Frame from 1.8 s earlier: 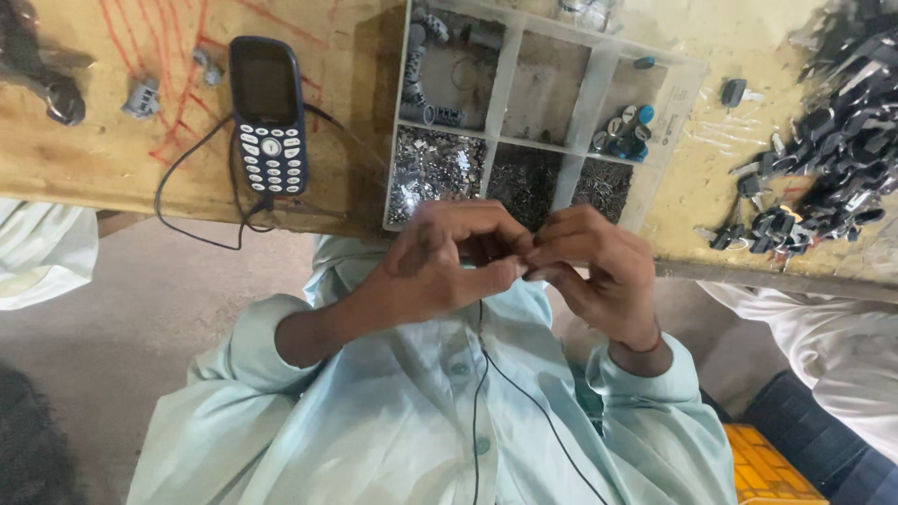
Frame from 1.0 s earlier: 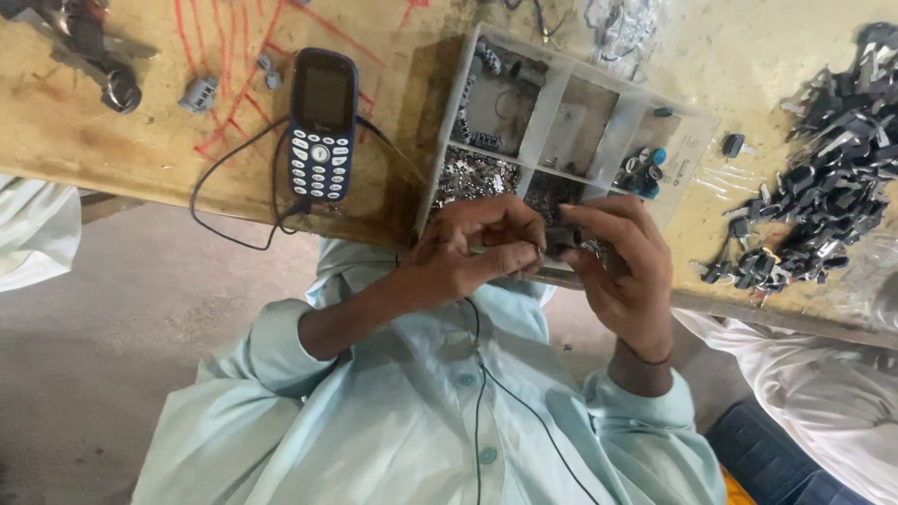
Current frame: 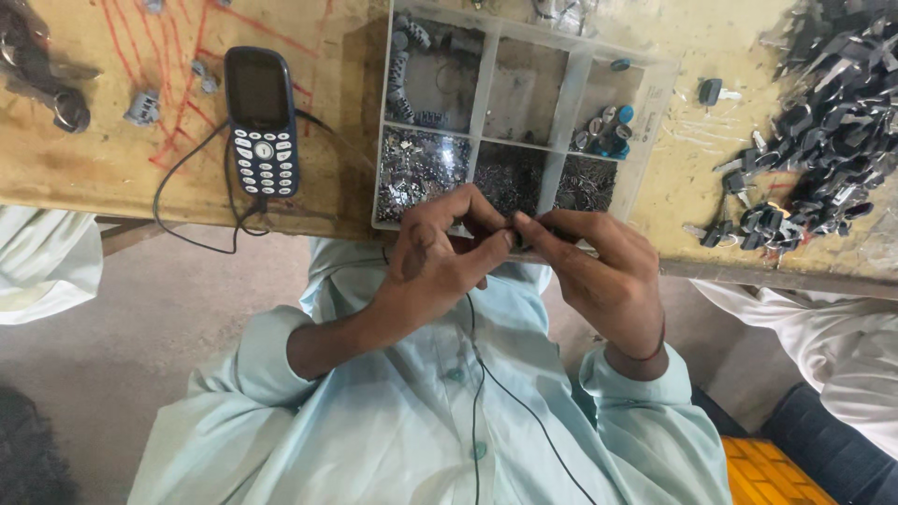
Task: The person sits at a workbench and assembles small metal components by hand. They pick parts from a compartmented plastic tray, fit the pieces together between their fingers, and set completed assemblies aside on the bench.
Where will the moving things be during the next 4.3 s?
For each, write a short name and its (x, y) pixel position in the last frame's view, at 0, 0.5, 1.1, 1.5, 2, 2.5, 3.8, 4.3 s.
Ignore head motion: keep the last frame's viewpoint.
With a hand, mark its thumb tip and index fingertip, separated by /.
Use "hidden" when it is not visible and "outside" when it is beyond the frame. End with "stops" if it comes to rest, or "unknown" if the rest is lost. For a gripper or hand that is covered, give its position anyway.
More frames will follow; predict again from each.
black-headed key: (714, 91) (714, 91) (714, 91) (714, 91) (714, 91) (666, 222) (624, 294) hidden
grey lock cylinder: (516, 238) (500, 226) (522, 227) (523, 249) (526, 262) (521, 245) (591, 307) hidden
blue lock cap: hidden hidden (616, 146) (531, 252) (540, 264) (534, 246) (603, 294) hidden
left hand: (510, 236)/(504, 232) (498, 231)/(501, 210) (510, 247)/(522, 234) (509, 272)/(521, 256) (525, 270)/(542, 243) (516, 252)/(533, 225) (496, 268)/(507, 217) (424, 205)/(424, 193)
right hand: (547, 247)/(523, 221) (607, 133)/(608, 126) (620, 155)/(630, 148) (546, 255)/(555, 222) (641, 218)/(635, 192) (660, 208)/(669, 196) (610, 308)/(585, 285) (511, 201)/(519, 186)

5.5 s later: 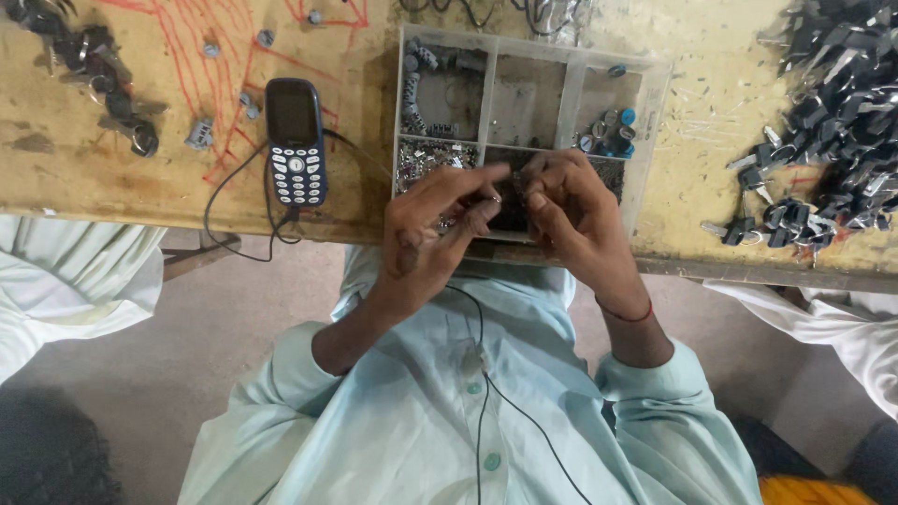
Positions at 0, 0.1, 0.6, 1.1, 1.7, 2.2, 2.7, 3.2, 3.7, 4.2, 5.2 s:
left hand: (492, 207)/(497, 175) (499, 208)/(503, 187) (518, 234)/(532, 207) (507, 232)/(518, 217) (506, 247)/(526, 226) (498, 243)/(514, 226) (503, 242)/(515, 233) (493, 260)/(526, 218) (510, 264)/(513, 249) (509, 251)/(514, 239) (525, 257)/(526, 244)
right hand: (536, 197)/(537, 198) (536, 206)/(532, 210) (543, 224)/(530, 225) (542, 225)/(542, 212) (533, 250)/(532, 242) (536, 238)/(539, 221) (528, 250)/(527, 237) (536, 261)/(538, 242) (536, 263)/(537, 227) (582, 246)/(593, 238) (614, 227)/(616, 215)

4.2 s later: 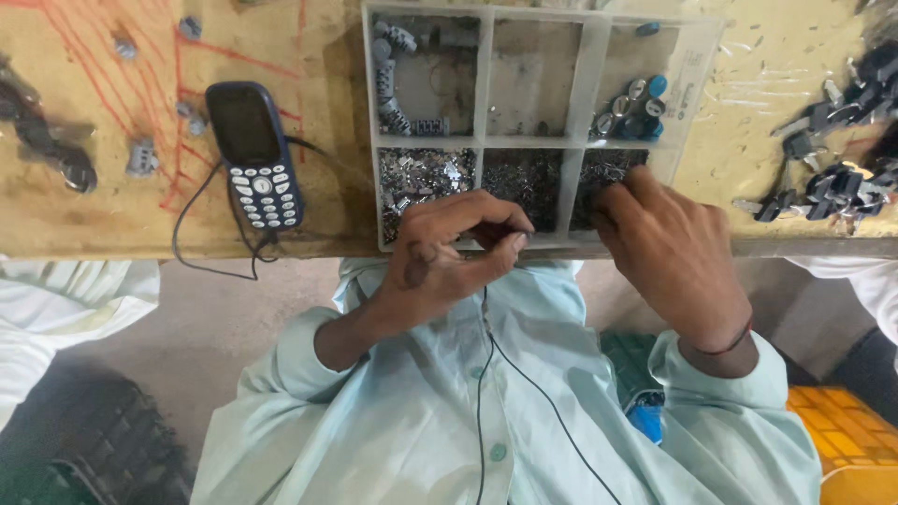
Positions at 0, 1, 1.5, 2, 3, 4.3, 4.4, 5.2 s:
grey lock cylinder: (429, 126) (429, 126) (429, 126) (429, 126) hidden (514, 243) (527, 252) (536, 258)
left hand: (515, 242)/(520, 227) (533, 250)/(534, 237) (543, 244)/(546, 229) (539, 256)/(542, 237) (512, 255)/(516, 242) (521, 253)/(520, 226) (530, 259)/(535, 234) (538, 278)/(541, 253)
right hand: (597, 218)/(609, 209) (634, 195)/(638, 184) (562, 240)/(575, 232) (564, 248)/(577, 240) (476, 96)/(474, 73) (582, 193)/(587, 167) (657, 94)/(663, 80) (565, 247)/(579, 227)

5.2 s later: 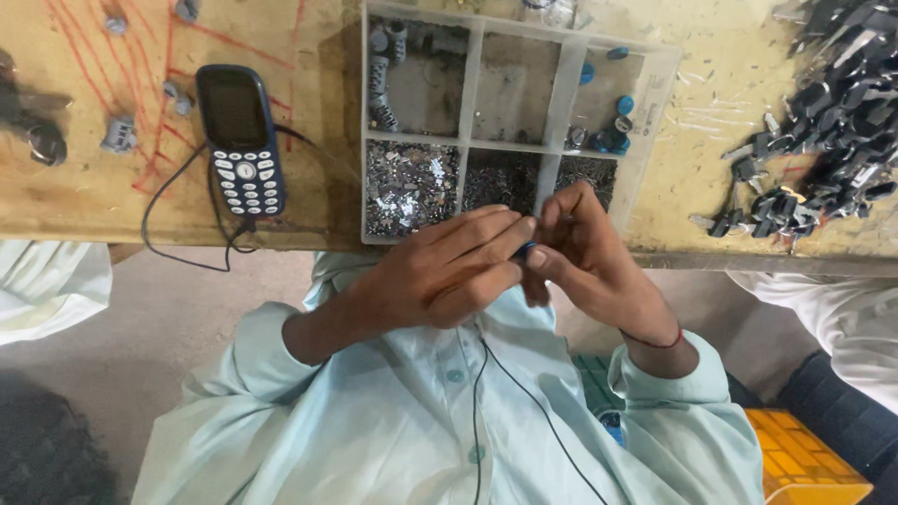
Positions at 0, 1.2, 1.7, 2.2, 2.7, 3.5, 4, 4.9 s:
pair of black keys on a ring: hidden (693, 235) (585, 261) (563, 261) (631, 232) (690, 167) stops
grey lock cylinder: (514, 257) (528, 256) (529, 257) (526, 263) (593, 224) (684, 122) stops
blue lock cap: (526, 252) (541, 257) (540, 257) (538, 262) (615, 228) (690, 138) stops
left hand: (513, 280)/(518, 254) (524, 261)/(545, 237) (516, 264)/(534, 238) (524, 273)/(538, 236) (534, 272)/(542, 189) (419, 232)/(422, 216) (503, 252)/(516, 237) (505, 256)/(516, 239)
right hand: (538, 255)/(551, 237) (674, 217)/(673, 213) (561, 250)/(579, 223) (562, 282)/(571, 210) (614, 236)/(661, 162) (508, 220)/(506, 208) (537, 250)/(533, 242) (532, 252)/(529, 245)

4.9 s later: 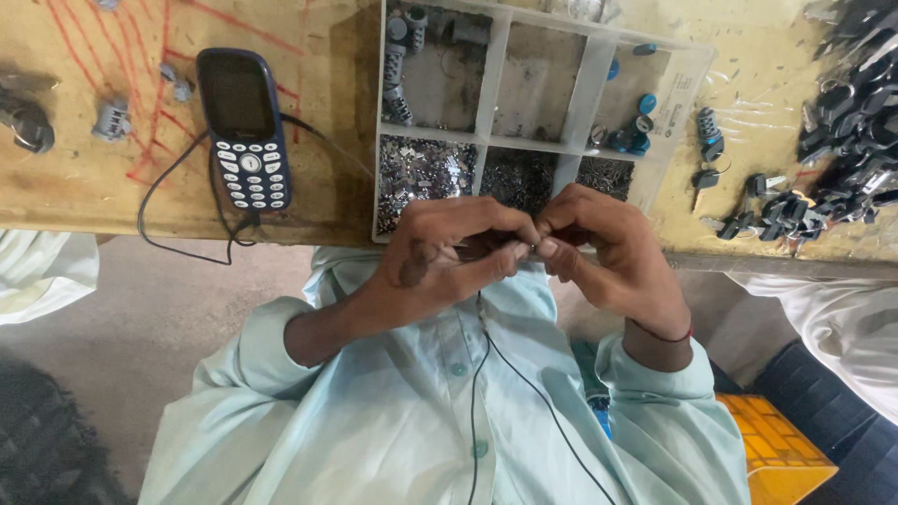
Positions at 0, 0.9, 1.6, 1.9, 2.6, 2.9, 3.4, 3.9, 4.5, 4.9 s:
grey lock cylinder: hidden hidden hidden hidden hidden hidden hidden hidden (436, 23) (533, 239)
left hand: (517, 253)/(529, 237) (523, 247)/(539, 217) (511, 236)/(514, 223) (515, 243)/(516, 228) (534, 260)/(539, 242) (506, 311)/(513, 296) (500, 255)/(498, 246) (485, 255)/(488, 245) (495, 257)/(499, 248) (513, 253)/(508, 245)
right hand: (542, 248)/(539, 240) (547, 239)/(549, 226) (588, 215)/(594, 203) (601, 212)/(608, 201) (551, 256)/(565, 241) (519, 307)/(533, 290) (536, 186)/(537, 170) (586, 175)/(597, 161) (445, 37)/(451, 8) (520, 243)/(540, 221)

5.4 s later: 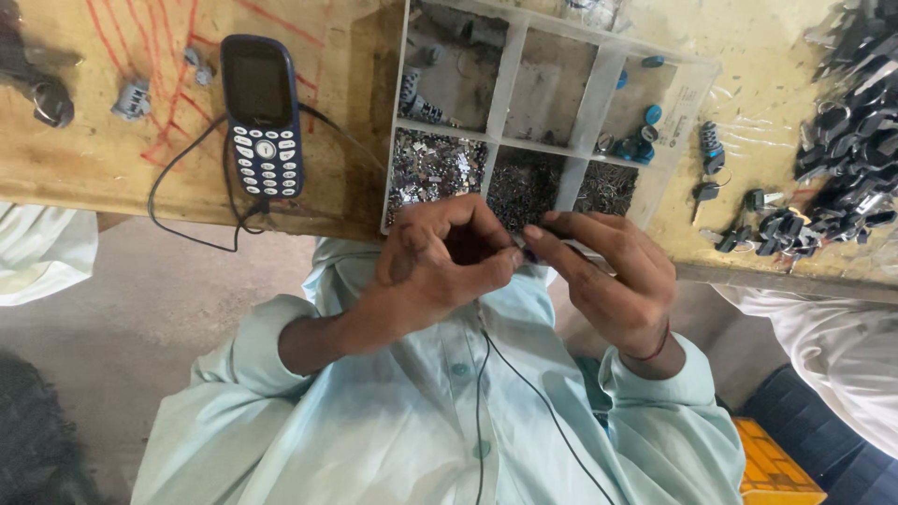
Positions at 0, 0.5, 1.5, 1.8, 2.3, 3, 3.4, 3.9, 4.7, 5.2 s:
pair of black keys on a ring: (709, 180) (709, 180) (709, 180) (709, 180) (709, 180) (598, 244) (602, 256) (577, 254) hidden hidden
grey lock cylinder: (710, 135) (710, 135) (710, 135) (710, 135) (710, 135) (534, 214) (581, 205) (550, 194) hidden hidden
grey lock cylinder: (530, 252) (535, 254) (535, 242) (536, 248) (543, 280) (535, 261) (541, 265) (522, 264) hidden hidden
blue lock cap: (713, 150) (713, 150) (713, 150) (713, 150) (713, 150) (554, 220) (584, 219) (557, 206) hidden hidden
blue lock cap: hidden hidden (576, 249) (547, 246) (557, 280) (546, 262) (551, 266) (538, 263) hidden hidden
left hand: (517, 260)/(504, 255) (532, 268)/(528, 234) (519, 263)/(525, 255) (523, 270)/(524, 263) (544, 289)/(561, 260) (532, 267)/(551, 240) (520, 266)/(551, 241) (509, 277)/(540, 240) (512, 300)/(514, 287) (434, 224)/(435, 209)
right hand: (551, 258)/(536, 234) (531, 264)/(555, 231) (596, 245)/(585, 235) (554, 249)/(564, 239) (626, 262)/(626, 230) (585, 262)/(654, 254) (580, 258)/(633, 260) (521, 291)/(605, 254) (613, 273)/(628, 207) (521, 220)/(528, 206)

